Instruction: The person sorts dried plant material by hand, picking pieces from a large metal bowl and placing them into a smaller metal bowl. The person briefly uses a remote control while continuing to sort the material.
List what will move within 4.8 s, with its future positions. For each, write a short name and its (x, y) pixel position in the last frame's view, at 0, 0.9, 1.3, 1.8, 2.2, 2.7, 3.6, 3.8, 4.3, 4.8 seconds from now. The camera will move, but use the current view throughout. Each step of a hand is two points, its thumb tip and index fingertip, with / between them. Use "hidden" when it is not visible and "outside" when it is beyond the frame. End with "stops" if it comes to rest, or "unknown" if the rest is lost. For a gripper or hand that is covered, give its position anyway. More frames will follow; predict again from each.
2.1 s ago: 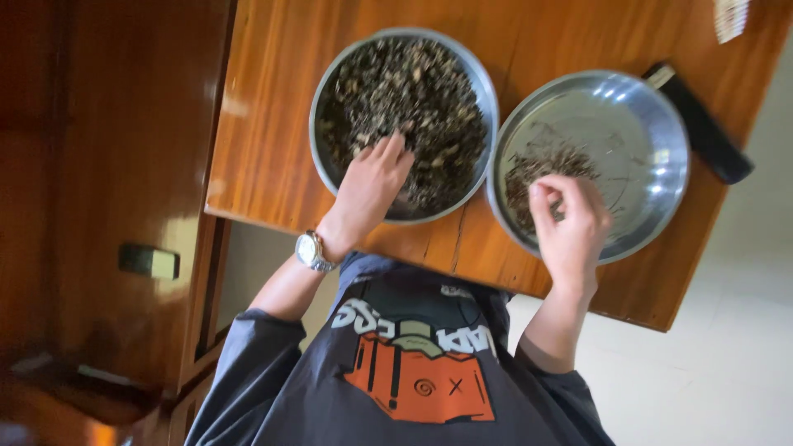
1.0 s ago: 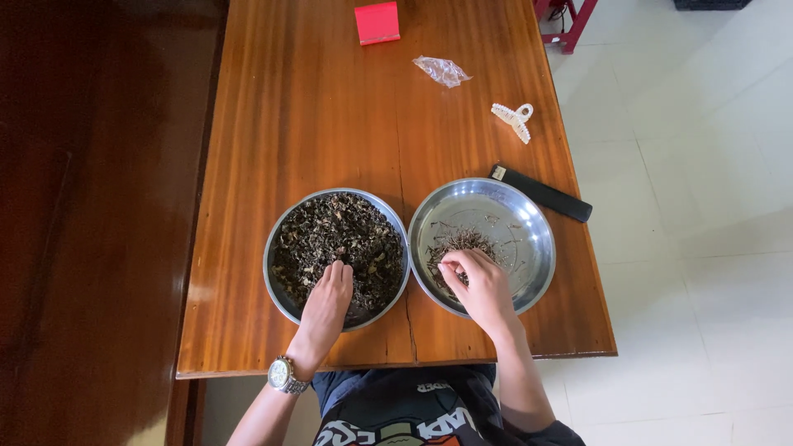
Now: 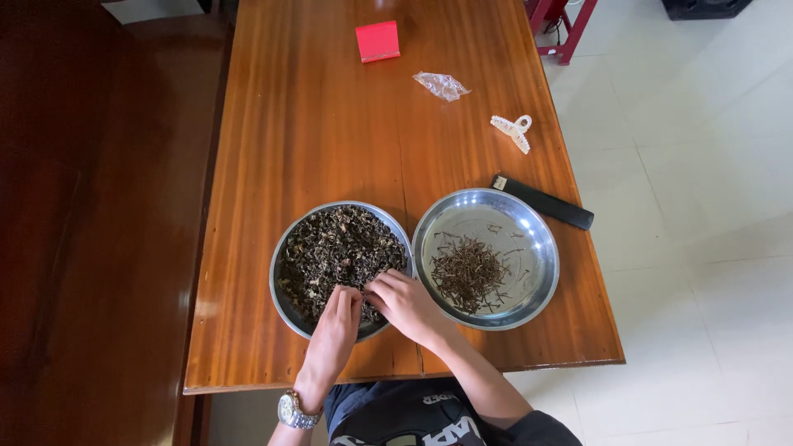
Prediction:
left hand: (359, 302)/(362, 307) (361, 304)/(363, 297) (363, 305)/(365, 301) (360, 301)/(359, 305) (356, 304)/(349, 309) (326, 296)/(326, 308) (329, 307)/(341, 311) (338, 301)/(344, 307) (337, 295)/(346, 294) (331, 307)/(352, 293)
right hand: (369, 298)/(368, 290) (369, 299)/(370, 294) (370, 300)/(372, 296) (387, 294)/(386, 295) (471, 269)/(470, 279) (484, 273)/(492, 286) (477, 276)/(481, 284) (474, 276)/(479, 284) (467, 277)/(472, 284) (461, 275)/(466, 283)

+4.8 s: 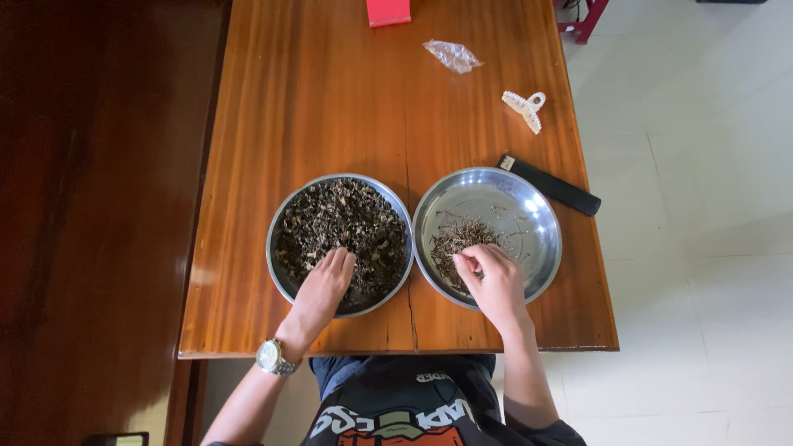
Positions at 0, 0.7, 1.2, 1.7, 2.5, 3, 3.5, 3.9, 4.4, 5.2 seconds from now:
left hand: (326, 283)/(347, 269) (353, 269)/(357, 268) (355, 279)/(357, 272) (353, 281)/(354, 275) (382, 287)/(381, 280) (366, 278)/(357, 264) (359, 274)/(353, 274) (362, 277)/(349, 270) (349, 286)/(349, 271) (348, 275)/(348, 278)
right hand: (459, 257)/(464, 266) (398, 273)/(398, 267) (363, 280)/(362, 278) (363, 281)/(363, 283) (403, 277)/(402, 280) (485, 251)/(492, 263) (471, 250)/(478, 260) (466, 251)/(472, 261) (461, 254)/(468, 258) (460, 256)/(467, 261)

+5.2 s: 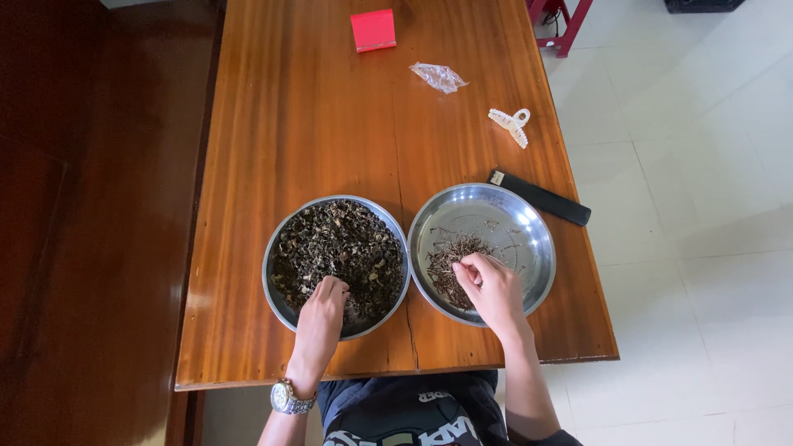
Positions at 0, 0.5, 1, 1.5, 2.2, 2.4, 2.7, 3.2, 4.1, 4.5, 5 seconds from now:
left hand: (346, 292)/(345, 295) (333, 297)/(347, 280) (353, 293)/(351, 299) (350, 297)/(341, 306) (334, 285)/(344, 275) (332, 286)/(343, 275) (336, 288)/(343, 279) (337, 287)/(343, 281) (346, 277)/(342, 283) (350, 282)/(348, 286) (402, 305)/(405, 307)
right hand: (456, 268)/(463, 273) (442, 270)/(446, 273) (376, 293)/(381, 288) (421, 270)/(424, 273) (424, 274)/(427, 274) (421, 275)/(425, 276) (413, 277)/(418, 276) (397, 255)/(399, 250) (385, 241)/(383, 240) (385, 255)/(390, 254) (411, 308)/(416, 307)

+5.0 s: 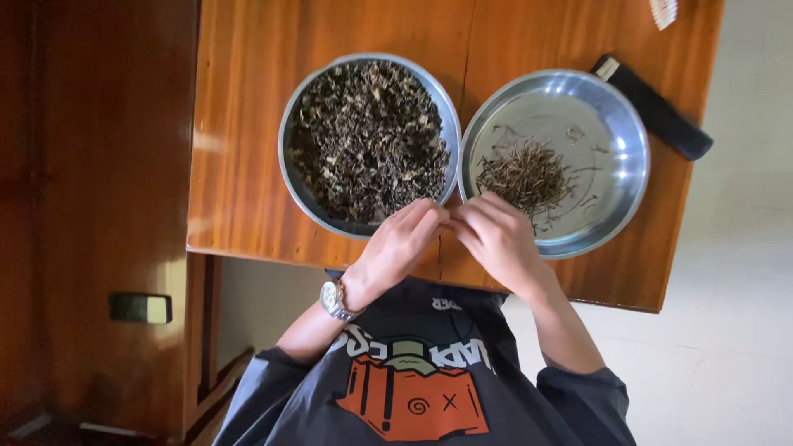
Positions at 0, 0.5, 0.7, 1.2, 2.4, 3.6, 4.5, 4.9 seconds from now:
left hand: (442, 219)/(445, 222) (430, 152)/(433, 147) (428, 145)/(429, 144) (424, 137)/(430, 138) (409, 147)/(409, 147) (379, 201)/(377, 201) (304, 165)/(297, 161) (302, 159)/(295, 156)
right hand: (449, 221)/(455, 221) (539, 204)/(555, 220) (553, 206)/(563, 220) (564, 216)/(573, 223) (460, 190)/(470, 156) (405, 197)/(403, 198) (514, 190)/(513, 197) (553, 190)/(562, 188)

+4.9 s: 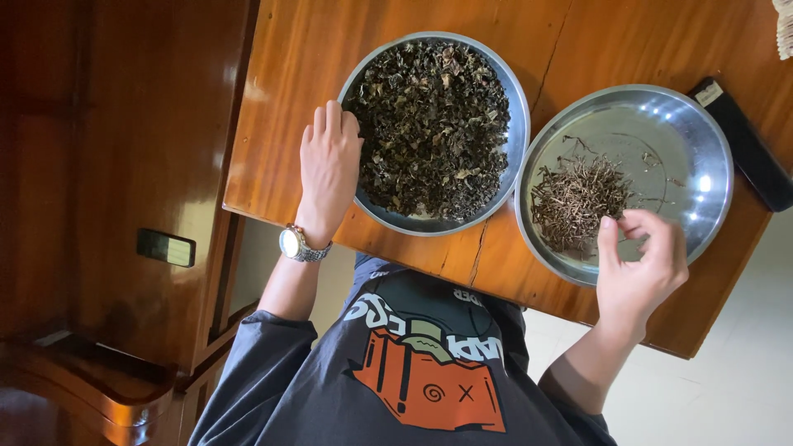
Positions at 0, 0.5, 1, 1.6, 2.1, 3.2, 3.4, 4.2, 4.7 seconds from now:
left hand: (354, 136)/(349, 132) (362, 148)/(352, 149) (376, 153)/(368, 156) (432, 206)/(431, 211) (410, 178)/(411, 181) (394, 161)/(396, 166) (424, 182)/(421, 183) (439, 179)/(436, 181) (430, 121)/(436, 134)
right hand: (617, 217)/(629, 218) (534, 199)/(536, 198) (519, 199)/(520, 199) (442, 212)/(448, 202) (481, 206)/(479, 207) (536, 207)/(537, 213) (476, 208)/(479, 202) (475, 199)/(472, 202) (581, 206)/(580, 202)

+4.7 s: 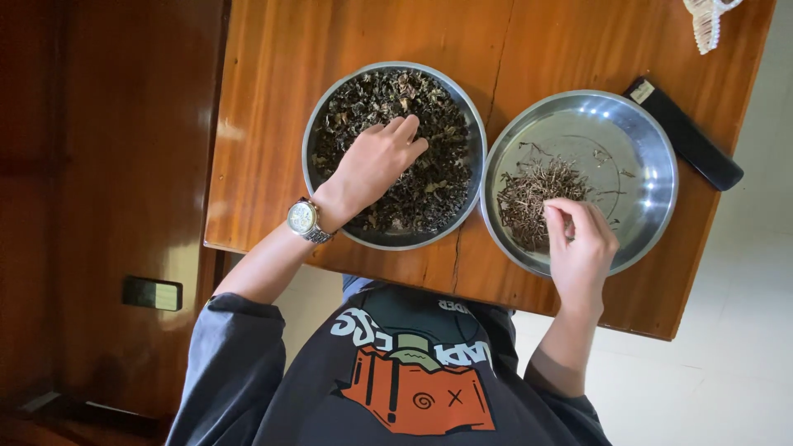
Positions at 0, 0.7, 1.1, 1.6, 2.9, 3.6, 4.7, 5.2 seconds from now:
dried leaf sprig: hidden hidden (406, 163) (411, 200) (419, 201) (414, 206) (417, 215) (427, 220)
left hand: (401, 142)/(408, 154) (414, 143)/(415, 140) (409, 166)/(395, 162) (402, 203)/(401, 204) (413, 205)/(415, 210) (410, 215)/(412, 216) (416, 218)/(415, 216) (428, 230)/(421, 225)
right hand: (551, 205)/(550, 202) (569, 219)/(576, 218) (539, 216)/(543, 213) (425, 208)/(427, 195) (424, 204)/(424, 201) (412, 211)/(423, 213) (547, 208)/(553, 205) (427, 231)/(439, 219)

